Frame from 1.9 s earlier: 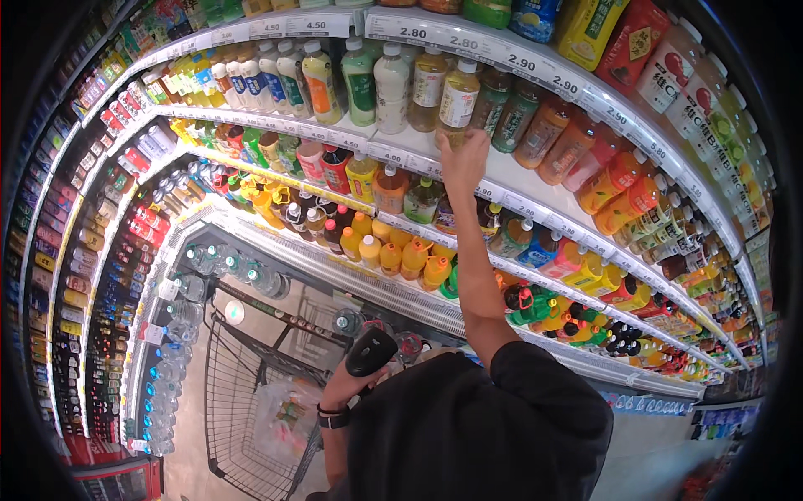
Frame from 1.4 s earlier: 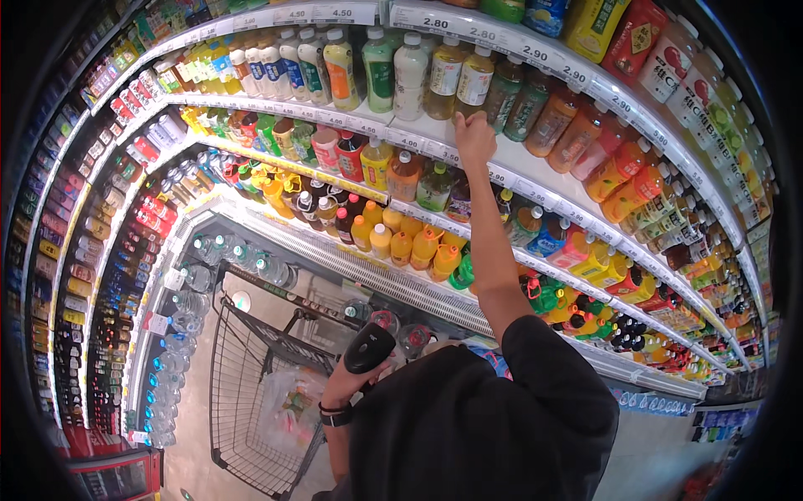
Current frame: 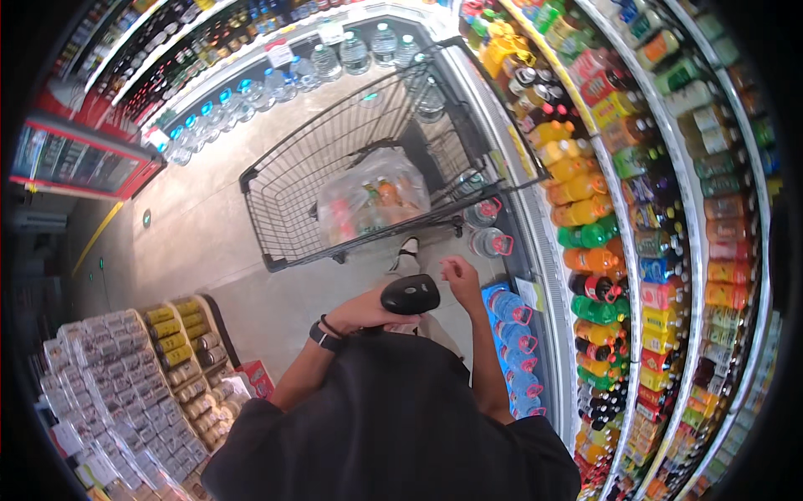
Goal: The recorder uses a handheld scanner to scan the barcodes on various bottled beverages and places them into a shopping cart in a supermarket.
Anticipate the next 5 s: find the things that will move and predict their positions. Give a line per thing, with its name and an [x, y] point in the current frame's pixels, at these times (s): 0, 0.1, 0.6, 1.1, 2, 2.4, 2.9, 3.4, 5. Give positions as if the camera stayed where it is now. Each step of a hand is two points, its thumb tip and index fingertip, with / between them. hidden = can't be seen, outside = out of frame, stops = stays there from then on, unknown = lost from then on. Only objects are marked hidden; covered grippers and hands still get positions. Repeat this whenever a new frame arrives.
black handheld barcode scanner: [410, 296] [381, 289] [296, 259] [306, 239] [335, 248] [330, 254] [310, 265] [303, 257] [481, 284]
yellow tea bottle with white label: hidden hidden hidden hidden hidden hidden [336, 226] [363, 210] [539, 269]
translucent plastic bag: [373, 200] [373, 200] [377, 208] [337, 188] [375, 222] [374, 217] [375, 218] [366, 204] [377, 187]
left hand: [418, 321]/[423, 312] [392, 316]/[399, 307] [303, 274]/[308, 252] [309, 251]/[315, 251] [343, 251]/[345, 254] [339, 256]/[341, 258] [320, 269]/[321, 263] [310, 266]/[314, 257] [481, 316]/[490, 291]
right hand: [447, 264]/[444, 264] [415, 258]/[409, 256] [384, 199]/[382, 202] [318, 224]/[307, 228] [359, 205]/[364, 198] [323, 220]/[326, 215] [329, 228]/[337, 212] [351, 215]/[362, 205] [567, 259]/[542, 238]

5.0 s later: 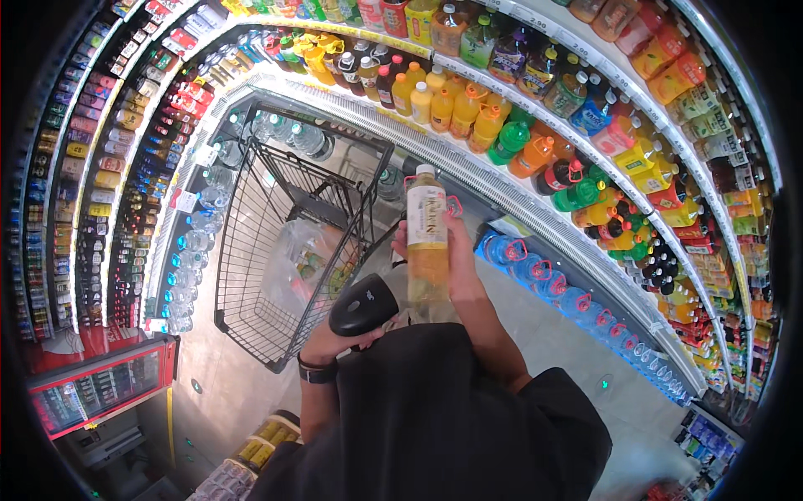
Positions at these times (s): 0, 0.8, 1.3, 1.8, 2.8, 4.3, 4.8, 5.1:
black handheld barcode scanner: [364, 306] [398, 215] [406, 179] [431, 140] [383, 134] [369, 200] [402, 281] [347, 344]
yellow tea bottle with white label: [428, 240] [484, 211] [480, 175] [554, 37] outside outside stops
left hand: [380, 331]/[381, 302] [394, 247]/[416, 232] [410, 210]/[428, 189] [439, 169]/[449, 149] [403, 147]/[407, 145] [374, 228]/[386, 215] [406, 313]/[417, 295] [359, 367]/[365, 352]
right hand: [447, 210]/[411, 212] [515, 199]/[467, 181] [503, 159]/[463, 156] [542, 37]/[567, 29] outside [481, 109]/[487, 105] [439, 289]/[440, 279] [394, 304]/[393, 295]

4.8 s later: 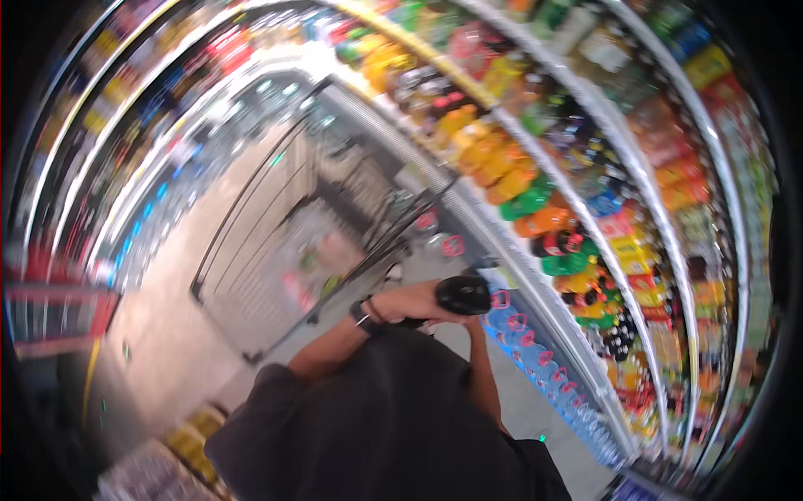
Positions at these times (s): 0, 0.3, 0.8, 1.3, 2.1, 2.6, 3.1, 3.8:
black handheld barcode scanner: [462, 294] [383, 347] [297, 336] [277, 335] [275, 321] [333, 353] [410, 396] [486, 324]
pink peach drink bottle: [296, 289] [296, 289] [296, 289] [296, 289] [307, 255] [466, 322] [503, 370] [551, 345]
left hand: [463, 324]/[469, 310] [394, 372]/[399, 358] [306, 357]/[315, 344] [276, 340]/[288, 334] [278, 343]/[290, 330] [330, 386]/[350, 368] [398, 427]/[415, 411] [469, 356]/[483, 345]
right hand: [439, 316]/[441, 307] [398, 321]/[397, 312] [328, 266]/[318, 262] [300, 285]/[300, 281] [310, 256]/[322, 241] [522, 325]/[493, 285] [532, 355]/[505, 339] [571, 341]/[557, 305]

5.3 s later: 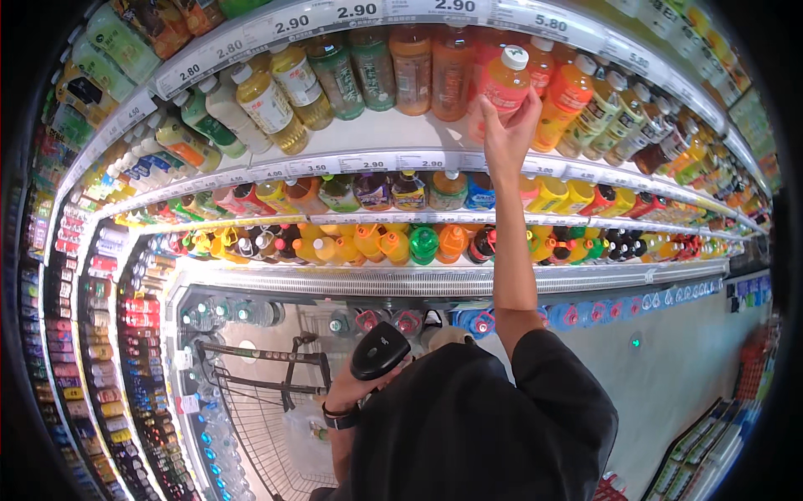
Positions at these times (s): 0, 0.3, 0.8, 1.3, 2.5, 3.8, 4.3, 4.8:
black handheld barcode scanner: [379, 352] [395, 336] [412, 326] [408, 338] [389, 451] outside outside outside
pink peach drink bottle: [501, 95] [491, 85] [489, 86] [487, 85] hidden hidden hidden hidden
green tea bottle: hidden hidden hidden hidden hidden [346, 411] [351, 406] [319, 445]
translucent plastic bag: [309, 438] [309, 438] [309, 438] [309, 438] [309, 438] [345, 417] [344, 411] [317, 447]
left hand: [400, 371]/[398, 351] [414, 355]/[413, 339] [426, 349]/[426, 332] [424, 361]/[424, 345] [405, 468]/[404, 460] outside outside outside
right hand: [478, 99]/[520, 82] [466, 96]/[516, 85] [473, 124]/[504, 108] [476, 121]/[500, 113] [448, 385]/[449, 372] [347, 424]/[347, 416] [344, 417]/[347, 410] [313, 444]/[312, 436]

